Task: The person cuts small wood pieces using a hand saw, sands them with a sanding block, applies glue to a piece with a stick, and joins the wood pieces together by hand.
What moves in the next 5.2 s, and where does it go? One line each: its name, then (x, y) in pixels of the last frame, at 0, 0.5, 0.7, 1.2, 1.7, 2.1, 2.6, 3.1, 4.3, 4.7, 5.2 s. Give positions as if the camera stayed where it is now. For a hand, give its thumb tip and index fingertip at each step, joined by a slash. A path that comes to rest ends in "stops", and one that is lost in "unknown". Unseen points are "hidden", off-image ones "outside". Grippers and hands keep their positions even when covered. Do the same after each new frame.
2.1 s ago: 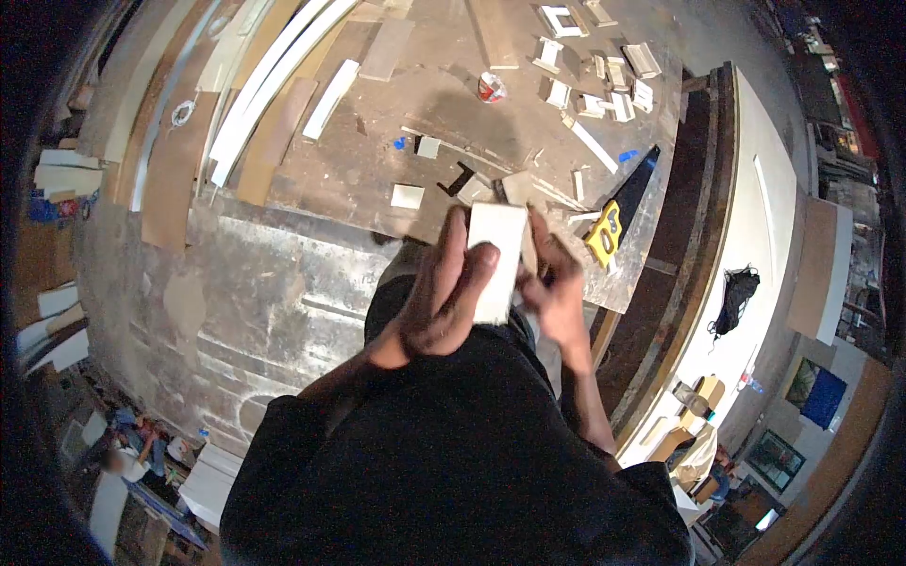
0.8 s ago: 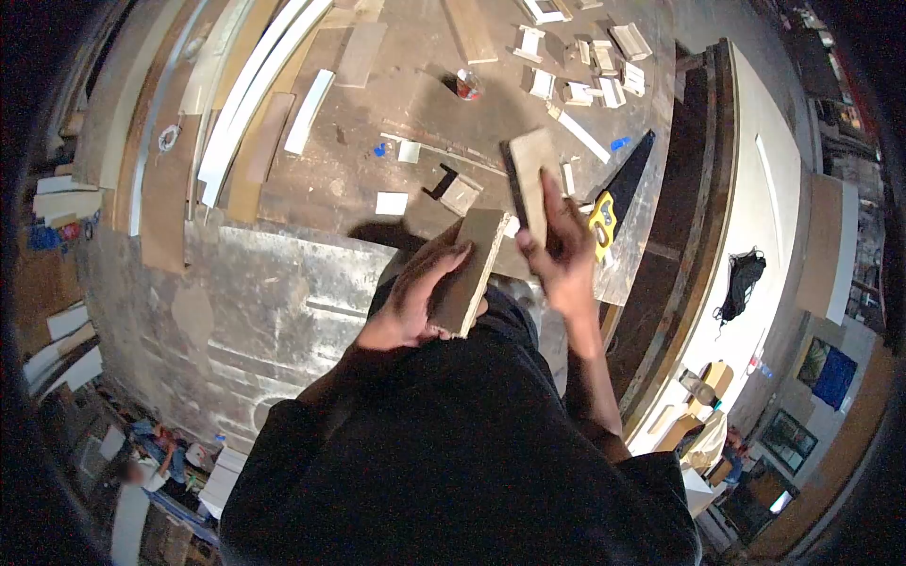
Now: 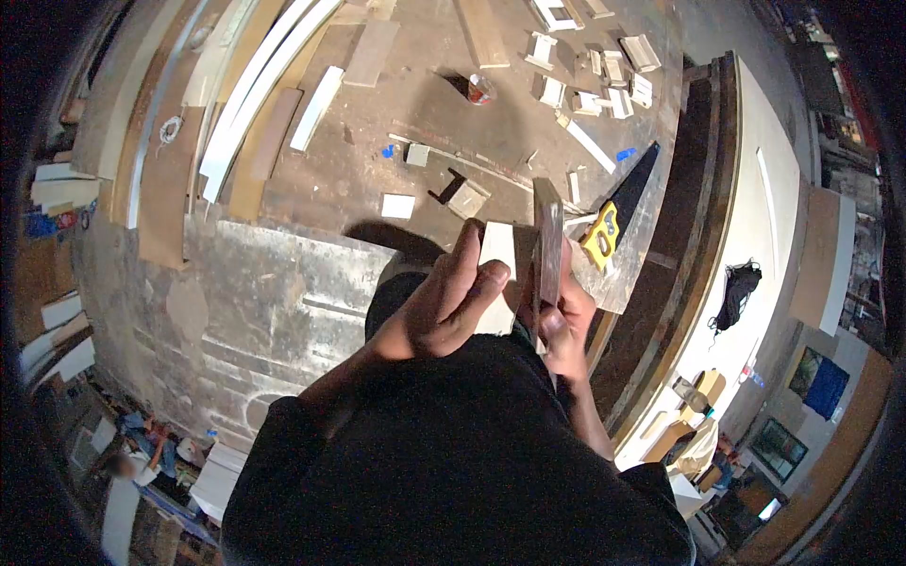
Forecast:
small pale rectangular wood piece: (495, 277) (442, 224) (443, 224) (449, 245) (477, 306) (445, 284) (455, 321) (454, 314) (500, 289) (476, 265) (487, 268)
wooden sanding block: (548, 252) (508, 252) (506, 258) (557, 258) (517, 290) (526, 290) (544, 250) (542, 249) (572, 297) (567, 304) (587, 251)
left hand: (497, 266)/(480, 207) (436, 211)/(426, 193) (436, 208)/(423, 199) (444, 224)/(460, 206) (489, 327)/(476, 295) (447, 276)/(445, 265) (457, 273)/(460, 329) (450, 290)/(474, 318) (492, 279)/(500, 290) (468, 261)/(477, 233) (478, 259)/(495, 241)
right hand: (537, 315)/(537, 249) (482, 320)/(511, 246) (483, 326)/(511, 255) (526, 310)/(568, 256) (533, 358)/(525, 283) (525, 353)/(545, 276) (515, 321)/(553, 261) (520, 305)/(563, 239) (557, 359)/(586, 288) (530, 363)/(573, 303) (541, 292)/(587, 247)

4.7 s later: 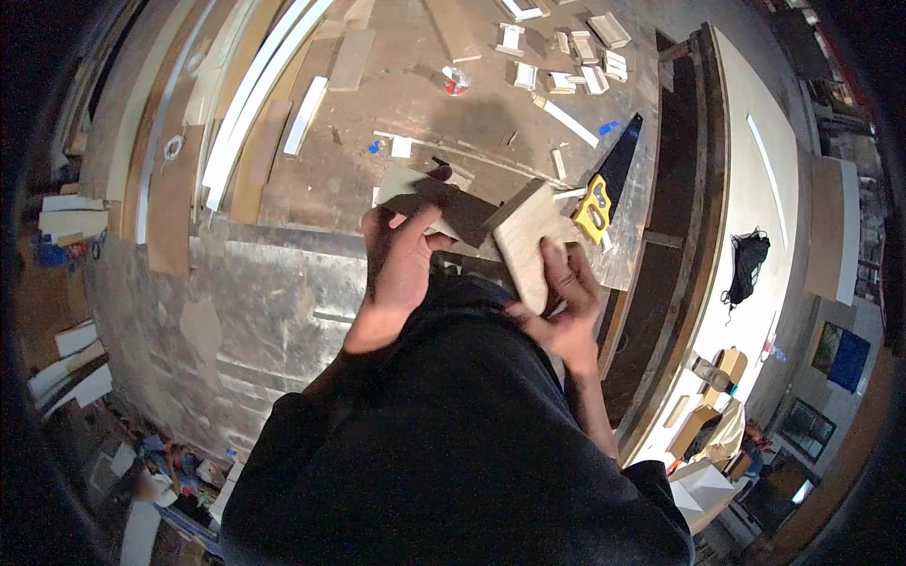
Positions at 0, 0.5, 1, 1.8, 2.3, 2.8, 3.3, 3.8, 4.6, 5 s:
small pale rectangular wood piece: (436, 208) (451, 215) (425, 150) (416, 163) (421, 221) (501, 230) (548, 261) (492, 239) (482, 215) (473, 206)
wooden sanding block: (535, 241) (555, 194) (494, 208) (518, 217) (515, 139) (522, 145) stops
left hand: (426, 202)/(436, 180) (439, 205)/(457, 190) (430, 144)/(426, 125) (426, 161)/(408, 149) (411, 206)/(415, 202) (492, 223)/(485, 221) (542, 256)/(544, 232) (488, 238)/(485, 228) (427, 174)/(429, 165) (433, 188)/(434, 177)
right hand: (505, 307)/(540, 237) (514, 241)/(554, 189) (517, 239)/(476, 224) (501, 252)/(529, 213) (521, 162)/(535, 132) (600, 201)/(618, 203) (598, 225)/(593, 241) (597, 227)/(585, 237) (481, 219)/(487, 226) (468, 212)/(478, 219)

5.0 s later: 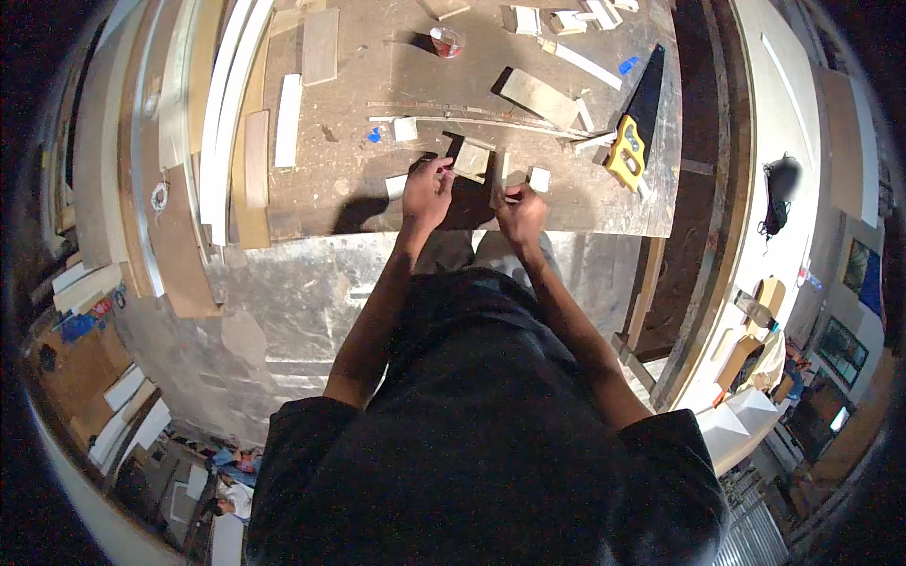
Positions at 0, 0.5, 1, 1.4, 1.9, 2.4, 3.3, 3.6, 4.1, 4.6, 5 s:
small pale rectangular wood piece: (500, 181) (489, 182) (493, 181) (497, 182) (500, 182) (548, 210) (590, 207) (586, 202) (591, 194) (600, 185) (604, 187)
left hand: (452, 172)/(450, 158) (447, 174)/(447, 155) (438, 168)/(433, 153) (455, 172)/(447, 158) (454, 173)/(446, 159) (550, 219)/(551, 201) (587, 204)/(583, 200) (582, 195)/(578, 190) (587, 189)/(582, 184) (595, 179)/(592, 176) (603, 182)/(593, 179)
right hand: (496, 190)/(508, 194) (483, 190)/(496, 194) (490, 186)/(502, 189) (496, 189)/(505, 189) (500, 189)/(507, 189) (562, 224)/(557, 218) (637, 168)/(623, 173) (637, 171)/(624, 179) (652, 174)/(649, 178) (629, 188)/(650, 172) (629, 175)/(635, 173)

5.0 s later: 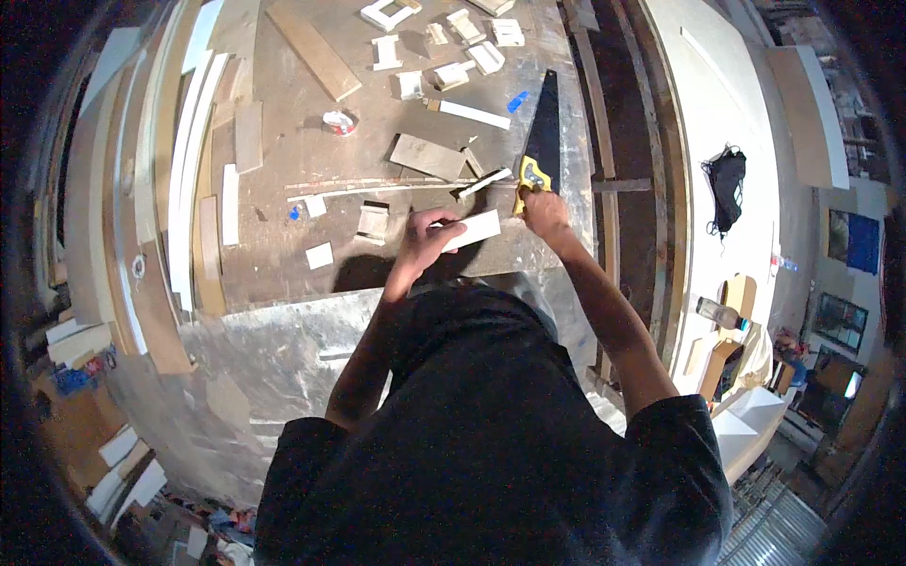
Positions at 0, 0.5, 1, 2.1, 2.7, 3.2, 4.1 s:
small pale rectangular wood piece: (469, 229) (503, 223) (580, 196) (604, 196) stops
hand saw with yellow handle: (538, 147) (536, 143) (657, 164) (606, 186) (610, 185) (641, 187) (637, 198)
left hand: (464, 225)/(460, 225) (494, 222)/(491, 223) (577, 194)/(573, 189) (603, 194)/(601, 187) (590, 171)/(592, 154) (587, 169)/(588, 154) (576, 170)/(576, 154)
right hand: (525, 210)/(531, 207) (520, 213)/(529, 199) (651, 213)/(660, 200) (600, 201)/(608, 200) (601, 201)/(608, 197) (646, 199)/(641, 203) (639, 239)/(634, 241)

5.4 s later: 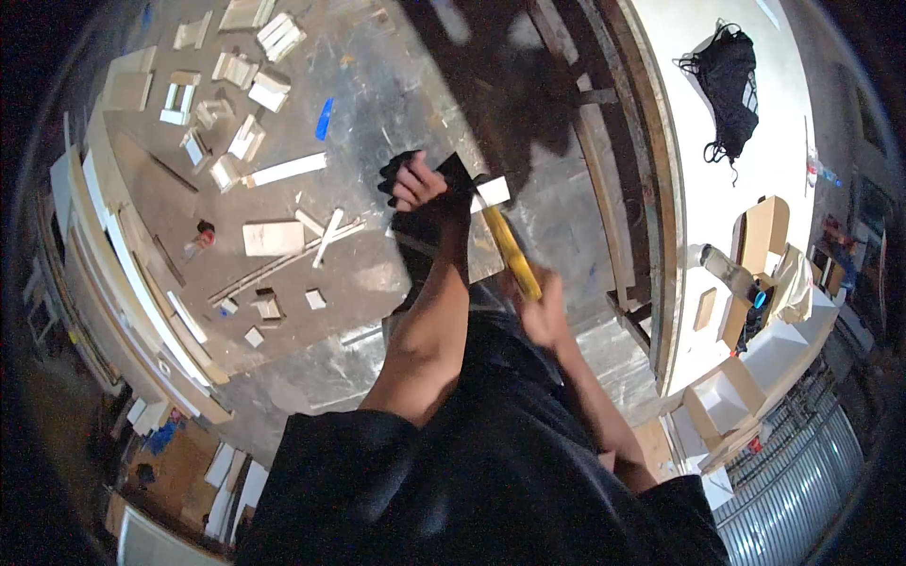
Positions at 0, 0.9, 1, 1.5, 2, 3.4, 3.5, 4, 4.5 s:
hand saw with yellow handle: (493, 216) (493, 215) (504, 240) (513, 225) (522, 249) (507, 237) (525, 261) (517, 247) (512, 237)
left hand: (430, 175)/(420, 159) (434, 183)/(422, 163) (440, 174)/(425, 153) (445, 173)/(428, 151) (450, 178)/(428, 154) (439, 178)/(432, 159) stops
right hand: (511, 273)/(511, 271) (502, 284)/(504, 276) (514, 313)/(515, 307) (520, 294)/(525, 297) (529, 322)/(528, 312) (513, 314)/(518, 309) (529, 331)/(534, 328) (521, 318)/(526, 316) (516, 307)/(522, 305)

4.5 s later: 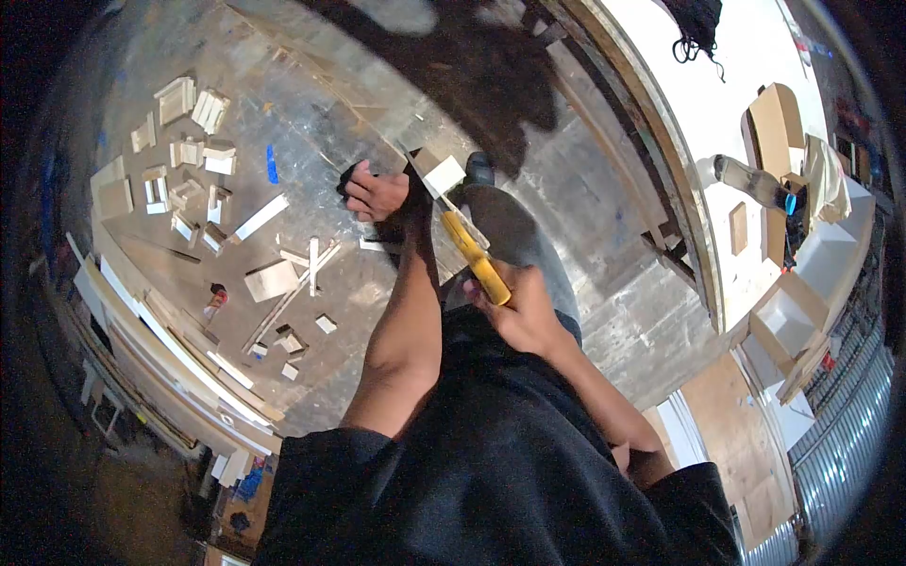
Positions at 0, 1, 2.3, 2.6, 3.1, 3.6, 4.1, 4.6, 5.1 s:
small pale rectangular wood piece: (432, 183) (423, 187) (409, 216) (376, 260) (320, 369) (290, 390) (275, 387) (284, 390) (294, 395)
hand saw with yellow handle: (447, 216) (435, 152) (444, 169) (457, 185) (364, 290) (343, 278) (336, 287) (350, 247) (391, 190)
small pale wood offcut: hidden hidden (448, 193) (451, 214) (386, 306) (370, 306) (370, 312) (364, 306) (364, 306)
left hand: (386, 178)/(365, 167) (378, 177)/(363, 165) (432, 222)/(407, 200) (398, 260)/(372, 245) (332, 377)/(322, 363) (297, 393)/(292, 385) (288, 390)/(283, 383) (291, 393)/(286, 385) (302, 399)/(292, 391)
right hand: (472, 289)/(482, 285) (438, 162)/(454, 175) (447, 190)/(455, 197) (445, 237)/(459, 234) (377, 338)/(379, 331) (375, 333)/(368, 323) (364, 335)/(362, 327) (415, 278)/(400, 282) (433, 226)/(452, 230)

